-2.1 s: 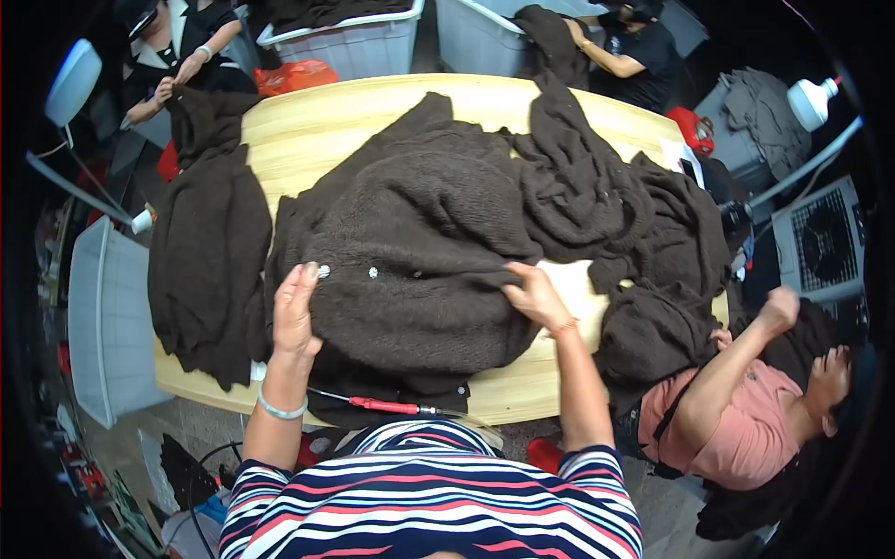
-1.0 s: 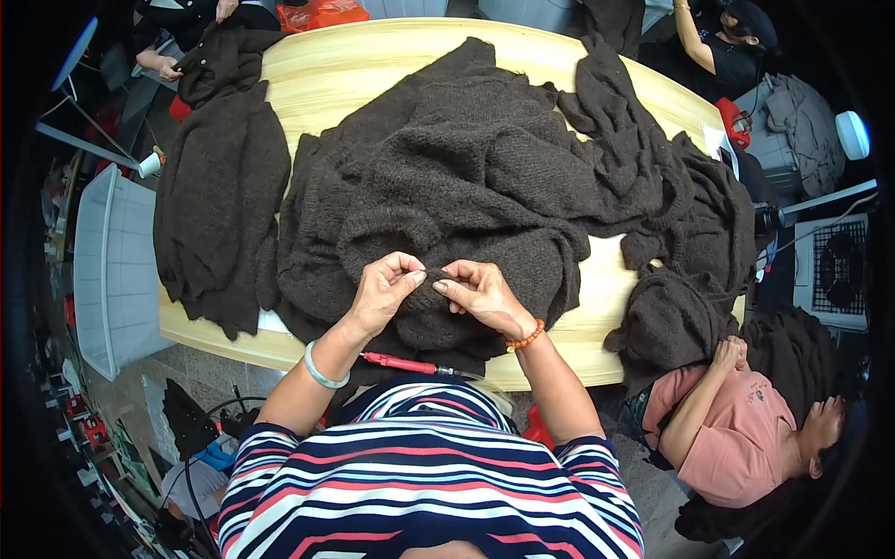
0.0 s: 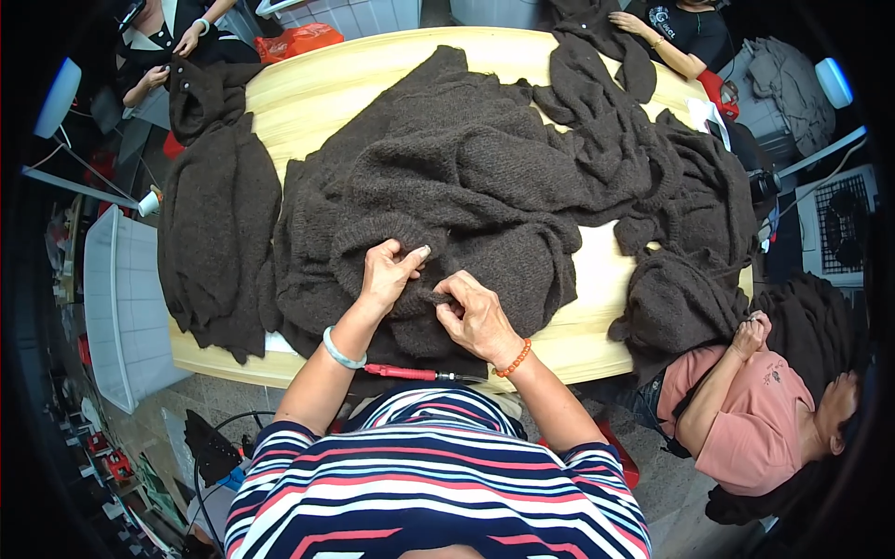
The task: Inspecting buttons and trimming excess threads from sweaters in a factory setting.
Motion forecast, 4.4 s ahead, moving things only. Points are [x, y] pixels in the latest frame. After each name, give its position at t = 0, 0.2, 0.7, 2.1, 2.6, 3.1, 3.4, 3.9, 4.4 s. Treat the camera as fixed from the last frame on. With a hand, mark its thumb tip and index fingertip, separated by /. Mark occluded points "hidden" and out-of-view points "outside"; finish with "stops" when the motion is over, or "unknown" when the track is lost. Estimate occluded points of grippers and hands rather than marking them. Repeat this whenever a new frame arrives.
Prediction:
dark brown knit sweater with buttons: [454, 235] [448, 230] [441, 223] [439, 220] [439, 220] [443, 222] [448, 224] [453, 226] [429, 221]
left hand: [426, 249]/[417, 260] [427, 264]/[421, 271] [436, 273]/[421, 290] [420, 287]/[416, 283] [423, 286]/[422, 288] [422, 293]/[416, 296] [424, 295]/[421, 296] [428, 294]/[417, 298] [436, 304]/[432, 307]
right hand: [443, 304]/[441, 293] [442, 289]/[442, 277] [448, 291]/[443, 269] [441, 300]/[438, 285] [440, 299]/[432, 280] [441, 308]/[425, 283] [440, 309]/[423, 279] [446, 307]/[438, 285] [448, 311]/[442, 296]

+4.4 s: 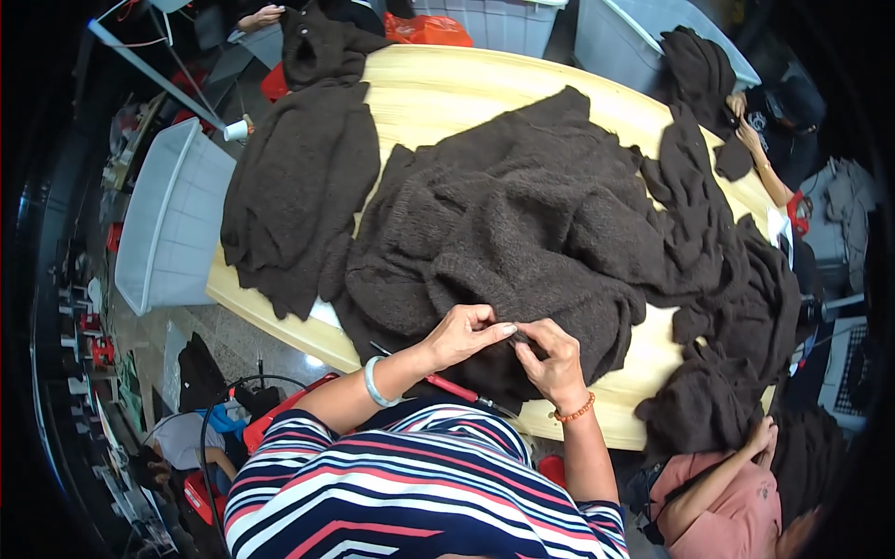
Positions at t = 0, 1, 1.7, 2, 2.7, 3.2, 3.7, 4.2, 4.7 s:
dark brown knit sweater with buttons: [529, 254] [559, 274] [543, 271] [541, 266] [535, 266] stops
left hand: [506, 333]/[501, 334] [491, 329]/[484, 331] [496, 336]/[506, 328] [496, 327]/[500, 325] [498, 322]/[501, 320] [499, 316]/[502, 313] [497, 319]/[501, 314] [494, 329]/[500, 321] [493, 336]/[498, 331]
right hand: [518, 344]/[519, 328] [499, 348]/[507, 326] [514, 344]/[521, 326] [513, 343]/[516, 325] [517, 337]/[508, 329] [510, 332]/[507, 325] [509, 336]/[504, 324] stops

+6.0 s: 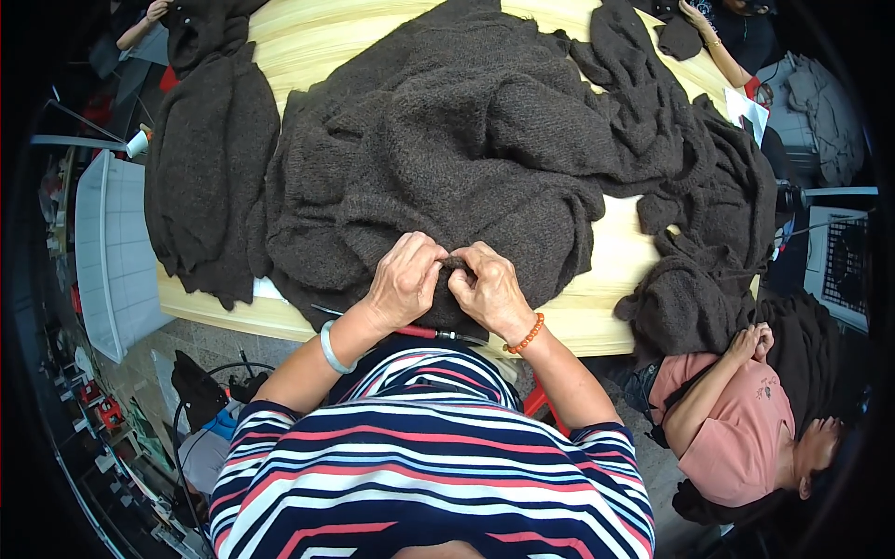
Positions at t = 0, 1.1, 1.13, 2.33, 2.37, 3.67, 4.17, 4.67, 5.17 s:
left hand: [435, 263]/[440, 255] [361, 222]/[361, 203] [378, 233]/[381, 206] [424, 281]/[419, 271] [424, 282]/[419, 272] [445, 250]/[441, 248] [444, 244]/[442, 254] [437, 245]/[441, 254] [436, 269]/[442, 250]
right hand: [461, 269]/[456, 255] [445, 253]/[446, 241] [445, 253]/[446, 244] [439, 280]/[442, 266] [439, 281]/[442, 266] [448, 286]/[449, 272] [457, 271]/[461, 247] stops

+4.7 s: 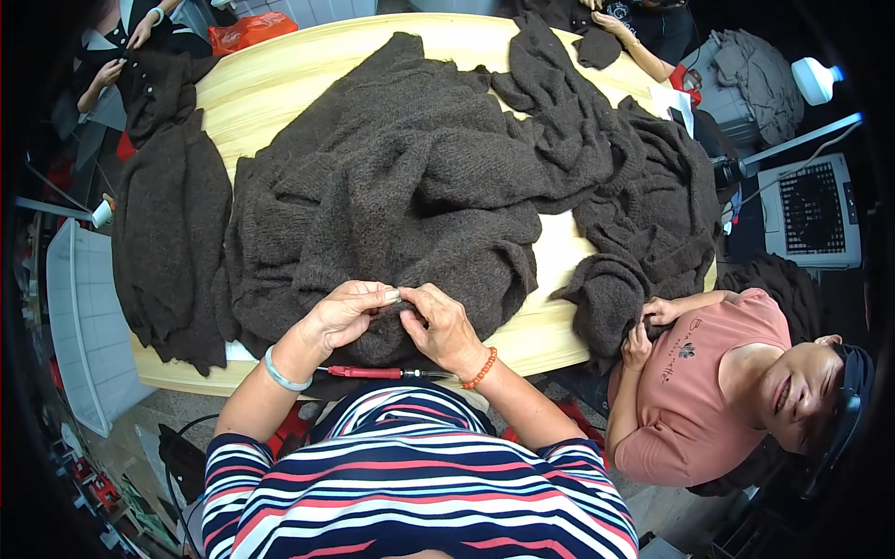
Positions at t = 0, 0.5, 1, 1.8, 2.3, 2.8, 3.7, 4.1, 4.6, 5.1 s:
dark brown knit sweater with buttons: [408, 231] [411, 232] [410, 231] [404, 233] [407, 234] [405, 243] [398, 246] [398, 249] stops
left hand: [390, 291]/[395, 298] [393, 313]/[395, 295] [389, 306]/[393, 301] [390, 309]/[391, 305] [357, 336]/[352, 322] [337, 333]/[329, 304] [329, 310]/[328, 294] [326, 308]/[326, 289] [387, 328]/[376, 324] [377, 339]/[376, 329]
right hand: [406, 314]/[403, 290] [409, 311]/[407, 291] [412, 317]/[408, 304] [411, 316]/[408, 312] [438, 346]/[451, 333] [487, 271]/[488, 243] [426, 308]/[426, 304] [393, 312]/[394, 314] [402, 309]/[400, 310] [398, 337]/[398, 328]

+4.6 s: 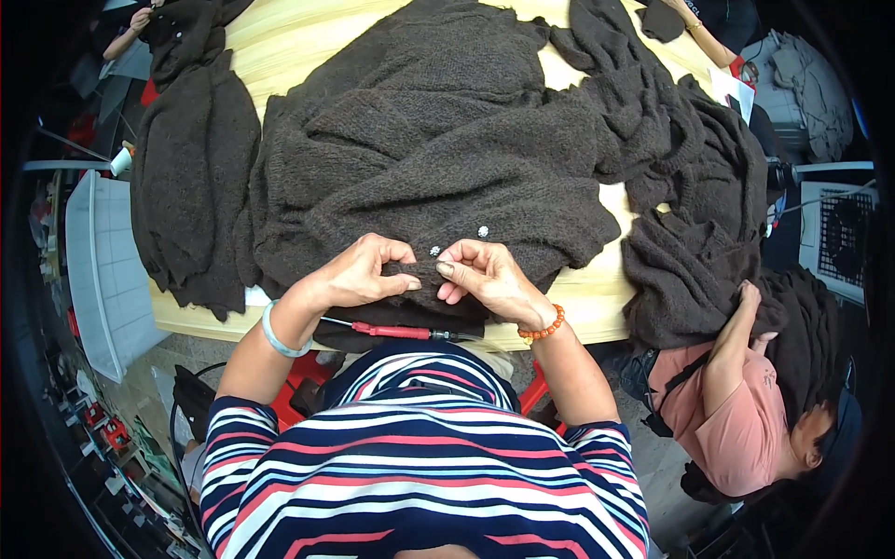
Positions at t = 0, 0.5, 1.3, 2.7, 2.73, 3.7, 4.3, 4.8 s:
dark brown knit sweater with buttons: [441, 203] [443, 203] [461, 203] [448, 207] [447, 207] [435, 189] [426, 188] [461, 181]
left hand: [418, 284]/[406, 278] [406, 295]/[406, 284] [429, 252]/[431, 244] [431, 266]/[436, 259] [431, 265]/[436, 259] [438, 270]/[439, 263] [448, 286]/[447, 272] [433, 279]/[427, 260]
right hand: [438, 264]/[435, 266] [430, 295]/[431, 285] [439, 298]/[439, 286] [453, 280]/[452, 265] [454, 279]/[452, 265] [455, 279]/[449, 278] [452, 269]/[450, 274] [436, 271]/[435, 268]

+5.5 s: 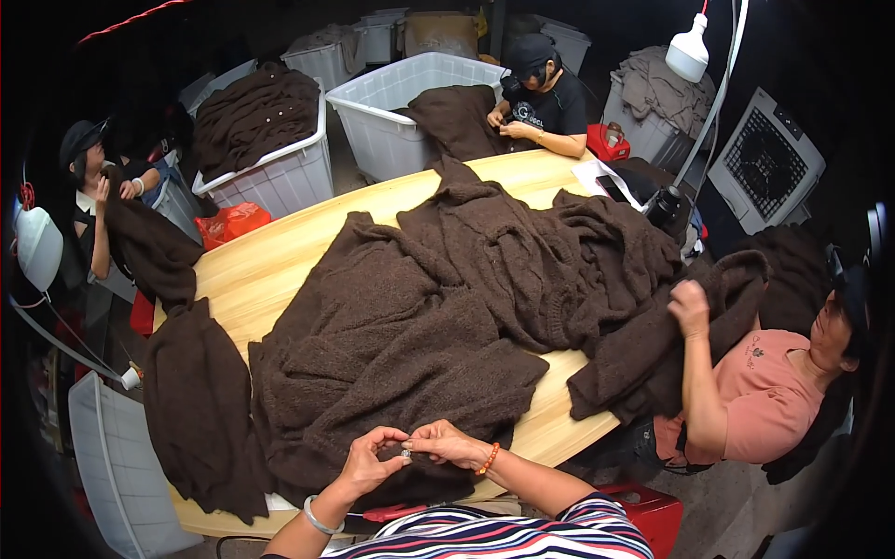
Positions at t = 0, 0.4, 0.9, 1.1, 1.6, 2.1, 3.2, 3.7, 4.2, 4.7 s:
dark brown knit sweater with buttons: [403, 383] [400, 385] [394, 383] [394, 380] [390, 387] [391, 400] [396, 401] [393, 397] [395, 391] [384, 390]
left hand: [409, 460]/[405, 438] [401, 454]/[404, 442] [408, 454]/[403, 446] [408, 454]/[402, 447] [413, 461]/[411, 452] [386, 443]/[384, 435] [426, 460]/[423, 458] [414, 442]/[419, 430] [438, 435]/[434, 432] [440, 436]/[443, 439]
right hand: [403, 441]/[416, 451] [407, 445]/[420, 450] [409, 439]/[415, 450] [410, 439]/[417, 448] [412, 445]/[416, 453] [450, 460]/[450, 456] [437, 460]/[438, 453] [445, 465]/[442, 458] [448, 461]/[445, 452] [447, 447]/[445, 437]

